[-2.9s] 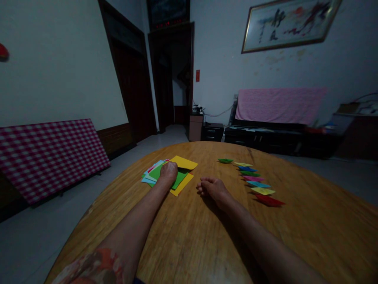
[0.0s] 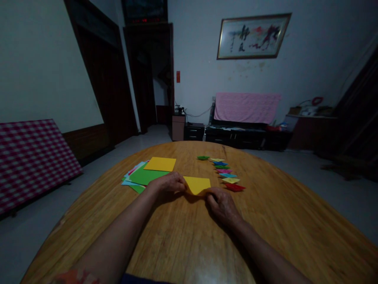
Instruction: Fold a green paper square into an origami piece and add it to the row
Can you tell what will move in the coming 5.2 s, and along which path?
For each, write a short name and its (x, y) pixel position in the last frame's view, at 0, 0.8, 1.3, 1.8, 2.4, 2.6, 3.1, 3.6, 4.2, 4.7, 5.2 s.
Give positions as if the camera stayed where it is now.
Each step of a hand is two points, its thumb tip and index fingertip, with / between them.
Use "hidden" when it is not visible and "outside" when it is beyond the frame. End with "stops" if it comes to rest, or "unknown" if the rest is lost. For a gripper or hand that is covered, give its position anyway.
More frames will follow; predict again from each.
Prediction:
yellow paper square: (197, 185) (192, 183) (192, 183) (191, 175) (192, 168) (192, 168) (191, 170) (188, 165) (188, 166) stops
right hand: (210, 194)/(203, 194) (197, 183)/(203, 181) (199, 190)/(202, 185) (198, 179)/(197, 176) (199, 167)/(198, 167) (199, 166)/(198, 166) (197, 166)/(197, 167) (200, 164)/(202, 163) (198, 169)/(199, 175) (198, 167)/(199, 172) (200, 166)/(201, 170)

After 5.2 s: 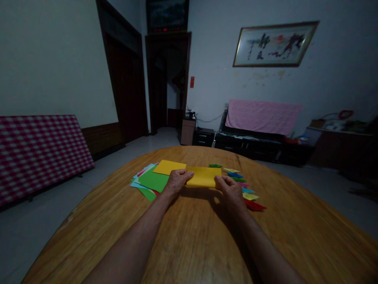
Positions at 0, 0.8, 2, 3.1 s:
yellow paper square: (204, 177) (204, 179) (201, 194) (201, 197)
left hand: (194, 173)/(187, 180) (194, 175)/(187, 181) (191, 190)/(191, 194) (191, 190)/(195, 190)
right hand: (216, 176)/(215, 180) (218, 175)/(218, 171) (216, 191)/(215, 195) (208, 193)/(207, 195)

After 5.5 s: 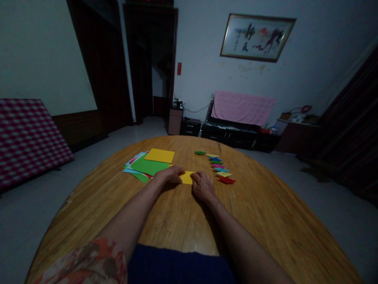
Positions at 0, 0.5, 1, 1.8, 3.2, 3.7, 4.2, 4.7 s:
yellow paper square: (187, 177) (189, 178) (189, 177) (188, 176) (188, 177) (187, 177) (186, 175) (188, 164)
left hand: (178, 183)/(182, 180) (179, 181)/(183, 179) (177, 180)/(182, 176) (192, 190)/(195, 187) (180, 188)/(183, 189) (179, 190)/(183, 189) (179, 188)/(184, 188) (184, 168)/(184, 172)
right hand: (194, 180)/(191, 176) (202, 182)/(195, 179) (200, 181)/(196, 178) (201, 182)/(196, 178) (197, 180)/(197, 178) (198, 181)/(197, 172) (195, 180)/(194, 176) (192, 170)/(191, 172)

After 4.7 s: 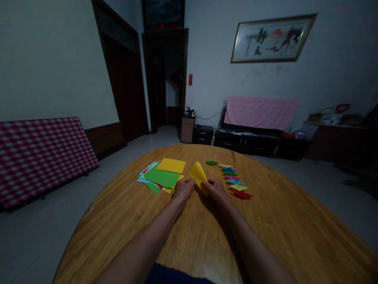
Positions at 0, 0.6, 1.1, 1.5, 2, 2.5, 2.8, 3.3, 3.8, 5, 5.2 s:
yellow paper square: (198, 175) (205, 178) (201, 176) (201, 178) (202, 182) (204, 186) (203, 184) (202, 185) stops
left hand: (195, 180)/(195, 184) (199, 177)/(198, 173) (196, 177)/(195, 172) (195, 179)/(195, 174) (192, 186)/(200, 184) (195, 188)/(199, 187) (196, 185)/(193, 191) (194, 186)/(194, 187) (197, 189)/(194, 183) stops
right hand: (203, 182)/(201, 185) (209, 176)/(206, 173) unknown

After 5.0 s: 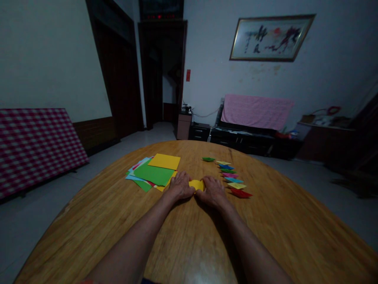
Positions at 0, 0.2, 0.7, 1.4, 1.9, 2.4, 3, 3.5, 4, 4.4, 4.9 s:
yellow paper square: (197, 185) (197, 185) (200, 174) (201, 180) (201, 178) (200, 178) (200, 178) (200, 178) (200, 178) (200, 179) (197, 187)
left hand: (192, 189)/(190, 183) (191, 188)/(190, 182) (194, 180)/(195, 166) (194, 179)/(193, 179) (197, 178)/(196, 182) (195, 177)/(191, 185) (195, 176)/(192, 181) (195, 175)/(191, 182) (195, 175)/(192, 181) (194, 176)/(192, 182) (191, 182)/(190, 187)
right hand: (198, 189)/(202, 182) (198, 190)/(201, 183) (201, 178)/(200, 172) (204, 176)/(202, 176) (205, 174)/(203, 175) (204, 173)/(202, 176) (203, 174)/(202, 176) (204, 173)/(202, 177) (204, 174)/(202, 178) (203, 174)/(202, 178) (203, 183)/(206, 189)

